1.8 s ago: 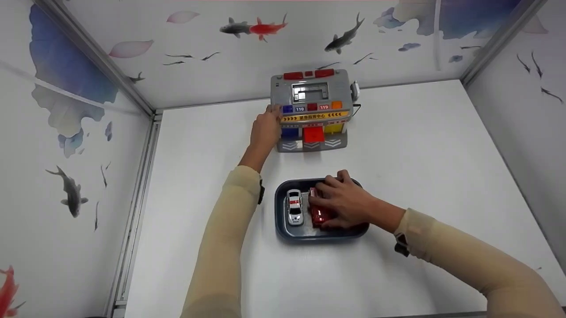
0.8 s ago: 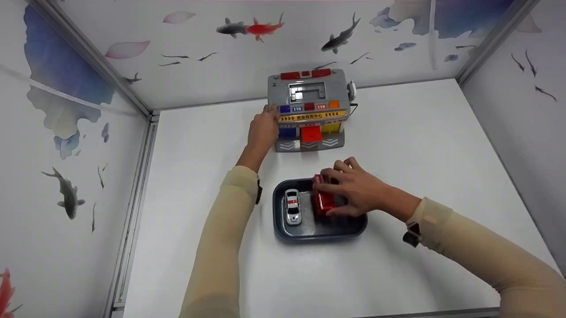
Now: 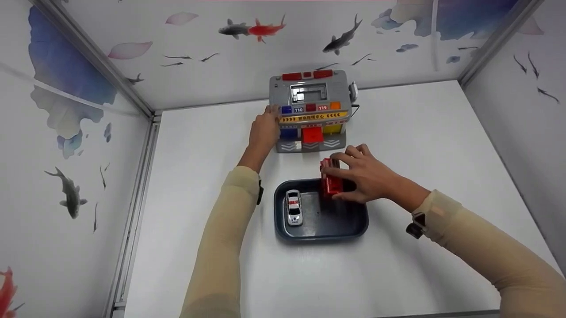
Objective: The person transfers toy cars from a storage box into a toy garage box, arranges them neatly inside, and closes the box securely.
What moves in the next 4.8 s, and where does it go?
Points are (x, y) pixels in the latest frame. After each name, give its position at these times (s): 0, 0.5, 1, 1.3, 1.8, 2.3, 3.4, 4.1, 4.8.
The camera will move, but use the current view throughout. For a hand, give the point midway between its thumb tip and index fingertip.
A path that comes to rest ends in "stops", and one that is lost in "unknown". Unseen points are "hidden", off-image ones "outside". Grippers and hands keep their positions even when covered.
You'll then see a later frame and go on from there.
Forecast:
red toy car: (332, 178) (338, 166) (341, 157) (343, 155) (341, 154) (335, 154) (318, 160) (315, 159) (314, 158)
right hand: (331, 186) (338, 173) (341, 164) (343, 162) (341, 160) (334, 159) (320, 163) (317, 162) (314, 162)

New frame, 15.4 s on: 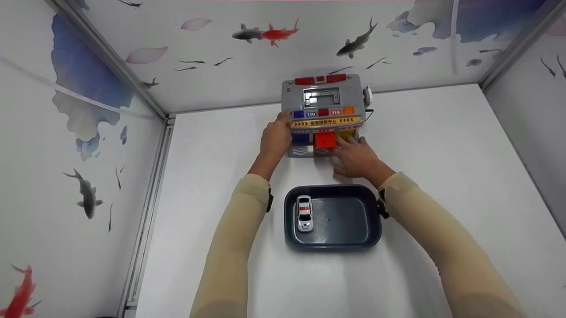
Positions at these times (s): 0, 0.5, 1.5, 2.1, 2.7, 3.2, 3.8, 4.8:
right hand: (334, 161) (335, 159) (335, 160) (338, 159) (337, 148) (329, 137) (324, 134) (322, 134)

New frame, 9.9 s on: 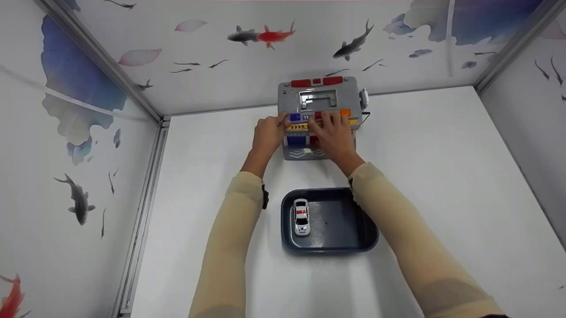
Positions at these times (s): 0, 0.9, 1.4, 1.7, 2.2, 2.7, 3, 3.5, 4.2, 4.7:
right hand: (319, 127) (318, 136) (316, 134) (304, 136) (298, 137) (301, 138) (310, 145) (313, 149) (303, 145) (299, 154)

